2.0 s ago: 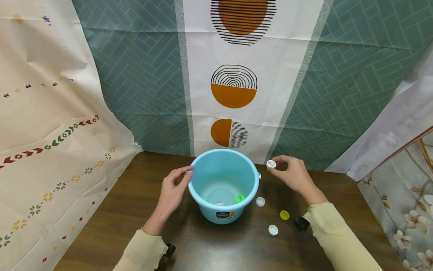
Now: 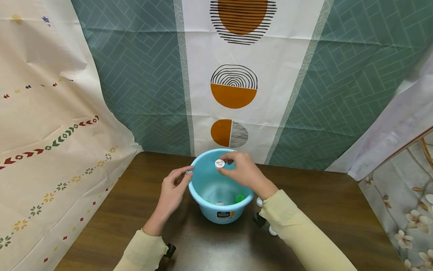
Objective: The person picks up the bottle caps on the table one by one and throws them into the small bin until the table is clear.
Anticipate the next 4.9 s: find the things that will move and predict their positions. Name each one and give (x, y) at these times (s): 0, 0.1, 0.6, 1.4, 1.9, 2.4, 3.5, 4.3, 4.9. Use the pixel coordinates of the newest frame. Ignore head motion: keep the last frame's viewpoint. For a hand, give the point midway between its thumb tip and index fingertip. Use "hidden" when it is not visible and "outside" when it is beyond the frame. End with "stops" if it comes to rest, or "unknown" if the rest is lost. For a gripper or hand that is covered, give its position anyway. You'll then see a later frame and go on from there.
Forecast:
white bottle cap with red print: (220, 163) (219, 163) (219, 174) (226, 196) stops
right hand: (216, 166) (216, 166) (216, 165) (232, 158) (262, 162) (286, 180) (285, 216) stops

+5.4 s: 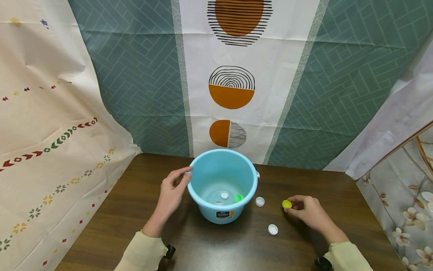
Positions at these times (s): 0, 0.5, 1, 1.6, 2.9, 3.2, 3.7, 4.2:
yellow bottle cap: (287, 204) (285, 190) (277, 177) (265, 163) (222, 165) (217, 165) (215, 168) (215, 196)
right hand: (285, 206) (283, 192) (274, 178) (262, 164) (218, 166) (214, 168) stops

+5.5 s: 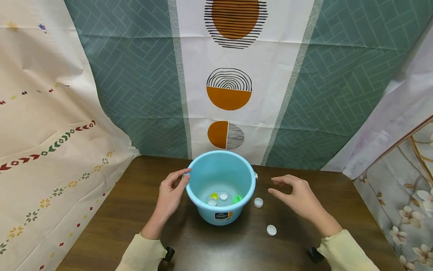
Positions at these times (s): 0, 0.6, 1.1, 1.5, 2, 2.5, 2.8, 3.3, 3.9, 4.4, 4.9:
white bottle cap: (271, 230) (271, 230) (271, 230) (270, 229) (272, 225) (277, 210) (279, 199) (275, 182) (266, 167) (251, 160) (232, 160)
right hand: (269, 186) (271, 221) (268, 232) (267, 231) (269, 228) (274, 213) (276, 202) (272, 184) (262, 169) (247, 163) (228, 163)

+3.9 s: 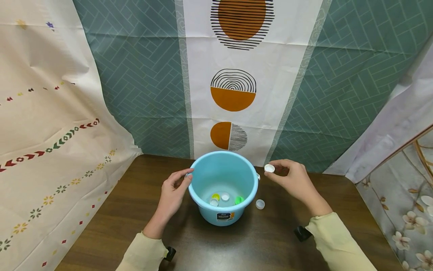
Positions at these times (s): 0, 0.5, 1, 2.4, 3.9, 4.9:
white bottle cap: (269, 169) (254, 162) (235, 161) (221, 165) (217, 190) (217, 190)
right hand: (265, 171) (250, 164) (231, 163) (216, 167) (266, 165) (258, 199)

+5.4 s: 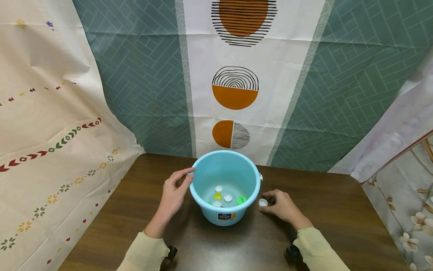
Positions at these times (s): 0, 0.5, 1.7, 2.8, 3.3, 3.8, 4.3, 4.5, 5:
translucent white bottle cap: (263, 203) (267, 202) (279, 181) (261, 159) (240, 161) (224, 166) (213, 171) (211, 172) (209, 174)
right hand: (259, 203) (263, 205) (275, 182) (257, 160) (236, 163) (220, 168) (209, 172) (206, 173) (205, 174)

